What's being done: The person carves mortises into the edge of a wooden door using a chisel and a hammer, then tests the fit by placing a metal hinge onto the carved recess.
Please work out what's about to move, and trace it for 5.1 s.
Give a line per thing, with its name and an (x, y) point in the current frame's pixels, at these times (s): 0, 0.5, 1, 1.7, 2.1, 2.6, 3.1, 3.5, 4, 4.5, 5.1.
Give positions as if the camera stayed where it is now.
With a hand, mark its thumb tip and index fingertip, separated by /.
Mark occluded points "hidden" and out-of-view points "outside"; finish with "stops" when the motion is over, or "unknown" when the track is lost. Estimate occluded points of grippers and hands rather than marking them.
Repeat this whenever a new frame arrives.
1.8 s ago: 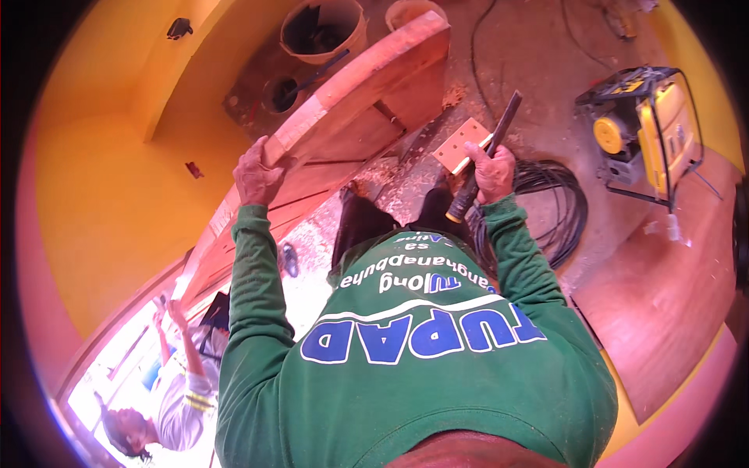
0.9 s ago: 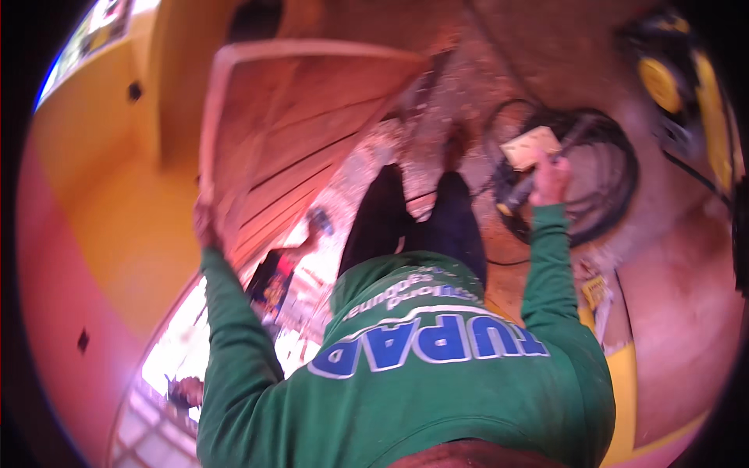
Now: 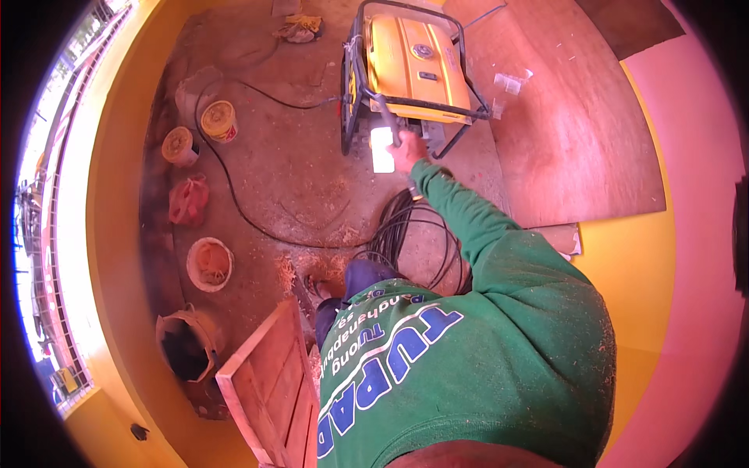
chisel with black and yellow handle: (396, 138) (439, 70) (394, 68) (329, 72) (320, 162) (307, 353) (301, 413) (290, 400) (286, 407) (287, 403) (286, 411)
metal door hinge: (383, 150) (432, 83) hidden hidden hidden hidden hidden hidden hidden hidden hidden
left hand: (260, 424)/(252, 425) (303, 400)/(300, 402) (342, 349)/(346, 351) (396, 273)/(394, 281) (385, 280)/(384, 288) (334, 315)/(327, 307) (306, 404)/(297, 401) (297, 387)/(290, 381) (282, 392)/(280, 381) (288, 386)/(283, 373) (287, 395)/(280, 383)
right hand: (385, 144)/(399, 142) (432, 77)/(436, 77) (416, 88)/(414, 78) (324, 81)/(329, 84) (319, 166)/(319, 171) (294, 371)/(303, 369) (312, 419)/(311, 424) (317, 406)/(305, 397) (311, 408)/(293, 399) (312, 401)/(296, 396) (315, 411)/(298, 404)

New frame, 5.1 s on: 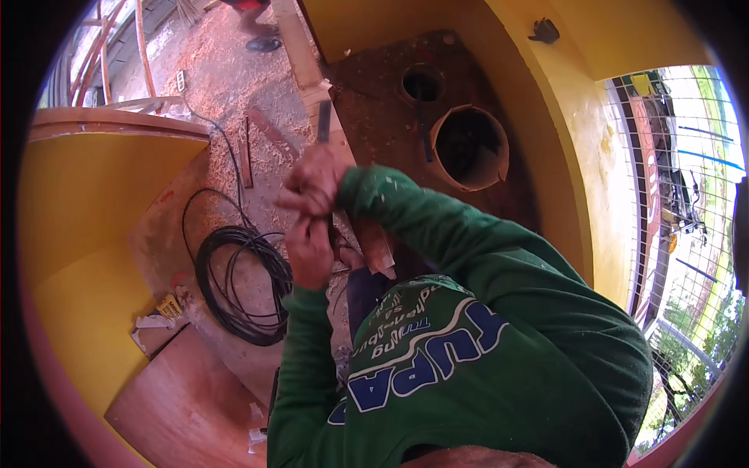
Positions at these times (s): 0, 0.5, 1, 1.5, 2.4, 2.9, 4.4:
chisel with black and yellow handle: (323, 181) (324, 187) (321, 165) (326, 192) (329, 195) (329, 194) (321, 183)
left hand: (323, 219)/(336, 225) (325, 226)/(335, 232) (322, 204)/(331, 204) (332, 221)/(344, 232) (339, 234)/(339, 230) (332, 224)/(345, 231) (329, 217)/(334, 214)
right hand: (285, 207)/(310, 193) (289, 222)/(318, 206) (288, 202)/(315, 185) (294, 225)/(321, 203) (296, 226)/(310, 208) (294, 229)/(321, 207) (289, 215)/(311, 199)

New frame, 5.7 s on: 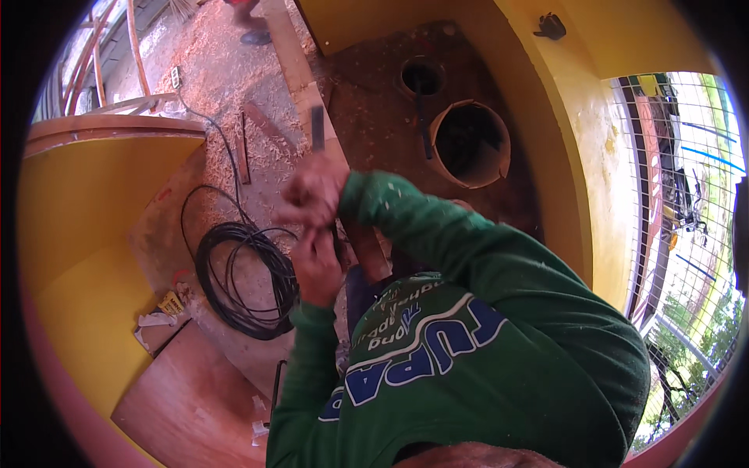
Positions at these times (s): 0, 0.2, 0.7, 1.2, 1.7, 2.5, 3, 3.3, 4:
wooden panel door: (302, 82) (302, 82) (302, 82) (302, 82) (302, 82) (302, 82) (302, 82) (302, 82) (326, 112)
chisel with black and yellow handle: (318, 190) (316, 193) (314, 168) (311, 177) (304, 173) (310, 194) (307, 165) (243, 235) (278, 261)
left hand: (325, 220)/(336, 226) (326, 236)/(337, 237) (321, 216)/(331, 211) (318, 220)/(325, 223) (313, 221)/(323, 223) (311, 235)/(323, 230) (296, 214)/(306, 205) (261, 269)/(256, 248) (291, 289)/(286, 273)
right hand: (279, 219)/(309, 196) (282, 230)/(313, 210) (273, 198)/(308, 183) (273, 215)/(304, 197) (270, 216)/(301, 198) (269, 220)/(294, 216) (275, 173)/(292, 164) (388, 145)/(394, 107) (383, 51)/(406, 42)

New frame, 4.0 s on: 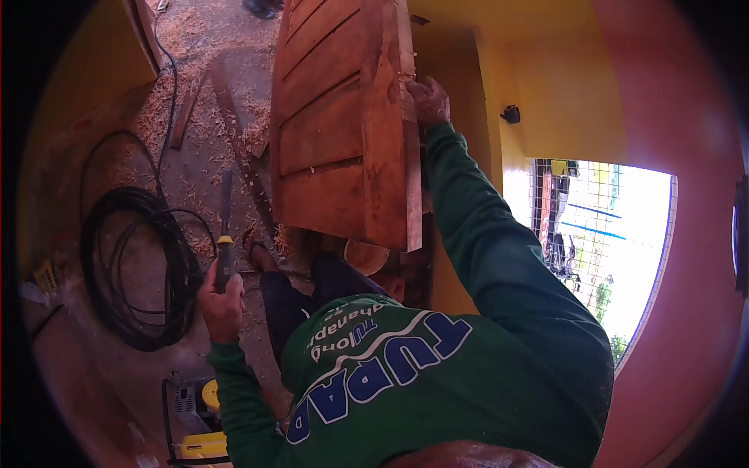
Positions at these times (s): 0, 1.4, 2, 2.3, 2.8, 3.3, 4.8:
wooden panel door: (342, 99) (348, 127) (344, 126) (348, 122) (347, 118) (357, 77) (357, 77)
chisel with black and yellow handle: (225, 234) (258, 218) (269, 222) (264, 227) (263, 223) (351, 199) (349, 156)
left hand: (236, 272)/(228, 252) (278, 242)/(275, 236) (278, 240)/(279, 238) (273, 243)/(273, 239) (269, 241)/(269, 237) (343, 246)/(345, 230) (354, 198)/(356, 198)
right hand: (407, 78)/(417, 80) (421, 146)/(437, 112) (444, 162)/(460, 128) (449, 161)/(478, 118) (432, 122)/(453, 68) (337, 236)/(344, 212) (321, 172)/(338, 171)

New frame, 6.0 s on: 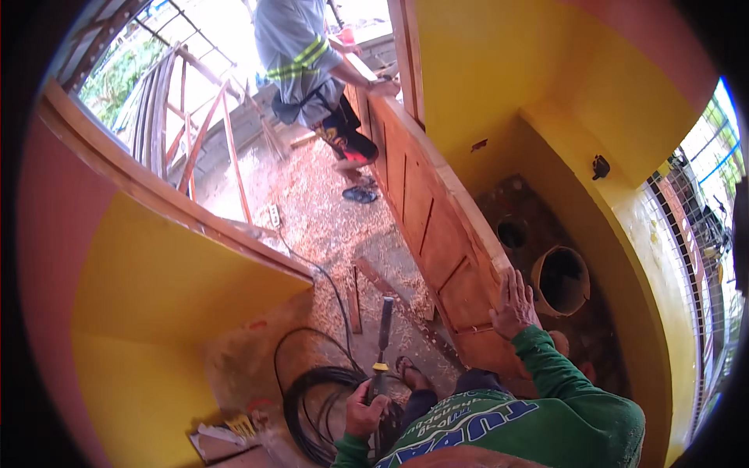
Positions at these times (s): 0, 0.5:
wooden panel door: (435, 222) (424, 198)
chisel with black and yellow handle: (382, 357) (398, 283)
left hand: (386, 391)/(382, 378) (386, 309)/(386, 300)

